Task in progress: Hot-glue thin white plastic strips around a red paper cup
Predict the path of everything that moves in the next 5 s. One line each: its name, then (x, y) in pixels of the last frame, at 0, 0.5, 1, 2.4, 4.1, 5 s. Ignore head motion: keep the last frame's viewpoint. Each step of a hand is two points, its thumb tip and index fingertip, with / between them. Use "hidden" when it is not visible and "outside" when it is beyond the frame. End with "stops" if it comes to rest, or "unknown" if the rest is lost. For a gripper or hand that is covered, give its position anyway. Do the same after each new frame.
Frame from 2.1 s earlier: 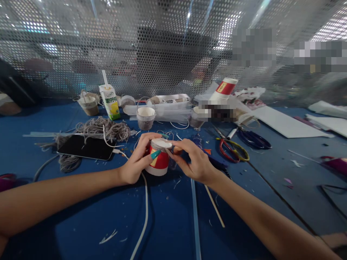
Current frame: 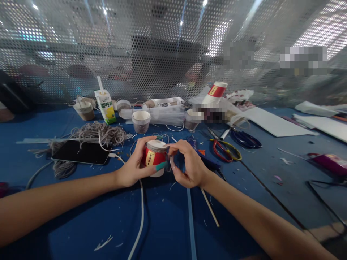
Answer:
red and white paper cup: (156, 157) (152, 146) (153, 150) (151, 146) (156, 133) (156, 151)
blue hot glue gun: (205, 159) (205, 159) (194, 150) (204, 140) (208, 138) (186, 164)
strand of gray yarn: (166, 152) (160, 145) (160, 149) (156, 144) (158, 130) (157, 142)
left hand: (158, 166)/(156, 139) (157, 156)/(145, 135) (157, 161)/(154, 141) (157, 151)/(151, 140) (160, 144)/(152, 127) (159, 157)/(160, 143)
right hand: (175, 166)/(167, 149) (207, 167)/(202, 161) (196, 160)/(198, 149) (187, 138)/(187, 141) (189, 141)/(193, 150) (183, 168)/(184, 167)

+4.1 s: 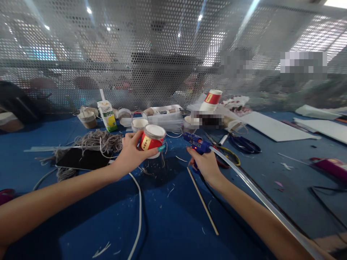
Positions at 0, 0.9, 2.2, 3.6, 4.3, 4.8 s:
red and white paper cup: (153, 140) (153, 157) stops
blue hot glue gun: (198, 144) (185, 173) (185, 174) (187, 174) stops
strand of gray yarn: (154, 137) (154, 149) (154, 151) (154, 156) (153, 158) (150, 157)
left hand: (156, 150)/(149, 134) (156, 163)/(157, 149) (159, 170)/(156, 150) (156, 170)/(156, 151) (156, 173)/(157, 152) (155, 172)/(159, 152)
right hand: (185, 147)/(189, 156) (179, 174)/(179, 172) (179, 173)/(186, 175) (181, 172)/(192, 176) stops

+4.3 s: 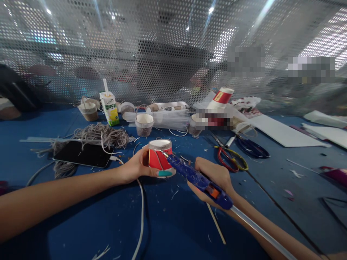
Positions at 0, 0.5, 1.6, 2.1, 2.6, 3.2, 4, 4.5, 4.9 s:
strand of gray yarn: (158, 157) (156, 157) (152, 158) (150, 157) (148, 156) (152, 147) stops
left hand: (162, 175)/(162, 151) (161, 174)/(165, 151) (161, 174)/(164, 150) (160, 174)/(165, 151) (159, 173)/(164, 154) (160, 173)/(165, 156) (158, 169)/(164, 152) stops

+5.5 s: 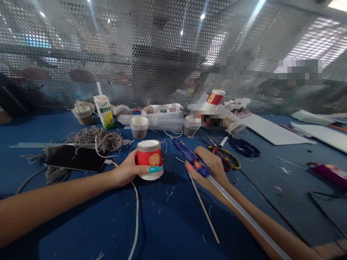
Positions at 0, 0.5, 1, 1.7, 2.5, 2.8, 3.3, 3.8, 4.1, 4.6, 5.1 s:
red and white paper cup: (150, 159) (151, 156) (154, 158) (169, 157) (177, 172) (171, 179) (170, 178) (159, 170) (150, 149) (157, 163) (158, 162)
blue hot glue gun: (191, 157) (178, 156) (179, 160) stops
strand of gray yarn: (149, 149) (149, 147) (153, 151) (168, 147) (172, 165) (164, 174) (162, 173) (147, 172) (159, 185) (179, 185) (163, 168)
left hand: (154, 169)/(157, 152) (156, 168)/(152, 149) (156, 170)/(157, 150) (148, 158)/(157, 147) (144, 155)/(152, 144) (149, 168)/(163, 148) (149, 181)/(167, 154) (152, 179)/(161, 160) (141, 150)/(153, 138) (155, 170)/(155, 142) (155, 164)/(156, 147)
right hand: (189, 159)/(197, 163) (182, 163)/(185, 145) (159, 179)/(163, 154) (177, 168)/(168, 152) (198, 174)/(172, 164) (193, 181)/(170, 167) (188, 173)/(166, 170) (188, 154)/(151, 182) (203, 241)/(164, 226) (192, 177)/(188, 174) (171, 179)/(188, 153)

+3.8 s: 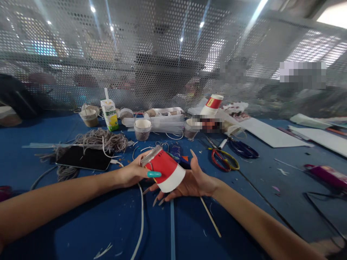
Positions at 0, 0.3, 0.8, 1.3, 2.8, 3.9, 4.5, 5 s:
red and white paper cup: (163, 168) (154, 149) (161, 162) (161, 161) (175, 163) (176, 164) (178, 163) (170, 164)
strand of gray yarn: (152, 170) (163, 182) (182, 182) (166, 167) (186, 180) (187, 166) (189, 167) (171, 172)
left hand: (157, 176)/(164, 160) (146, 150)/(157, 139) (159, 169)/(158, 143) (160, 163)/(159, 148) (153, 149)/(146, 156) (150, 145)/(150, 150) (149, 143)/(150, 152) (163, 179)/(169, 153)
right hand: (189, 154)/(155, 180) (204, 229)/(168, 219) (193, 174)/(190, 172) (174, 176)/(189, 152) (175, 175)/(172, 160) (177, 175)/(173, 159) (178, 172)/(174, 158) (164, 174)/(172, 158)

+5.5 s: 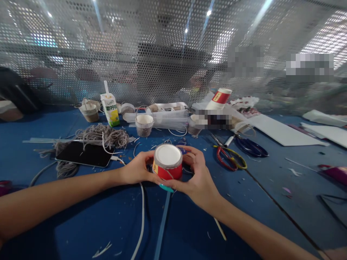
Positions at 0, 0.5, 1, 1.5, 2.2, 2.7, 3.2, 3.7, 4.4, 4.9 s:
red and white paper cup: (168, 165) (161, 155) (161, 157) (162, 158) (161, 158) (158, 156) (160, 160) (157, 155) (160, 158) (157, 155)
strand of gray yarn: (170, 174) (173, 170) (173, 169) (178, 167) (178, 168) (176, 166) (173, 168) (175, 161) (169, 156) (175, 162)
left hand: (164, 185)/(170, 160) (163, 170)/(167, 153) (163, 175)/(169, 157) (163, 174)/(169, 156) (161, 173)/(168, 154) (160, 170)/(169, 152) (161, 178)/(170, 157) (158, 168)/(167, 151) (165, 175)/(167, 154) (157, 168)/(166, 151)
right hand: (163, 181)/(181, 148) (188, 174)/(196, 158) (187, 193)/(184, 182) (198, 180)/(197, 177) (195, 178)/(189, 175) (193, 178)/(187, 176) (187, 188)/(181, 179) (197, 160)/(191, 167) (184, 187)/(176, 181) (194, 170)/(184, 175)

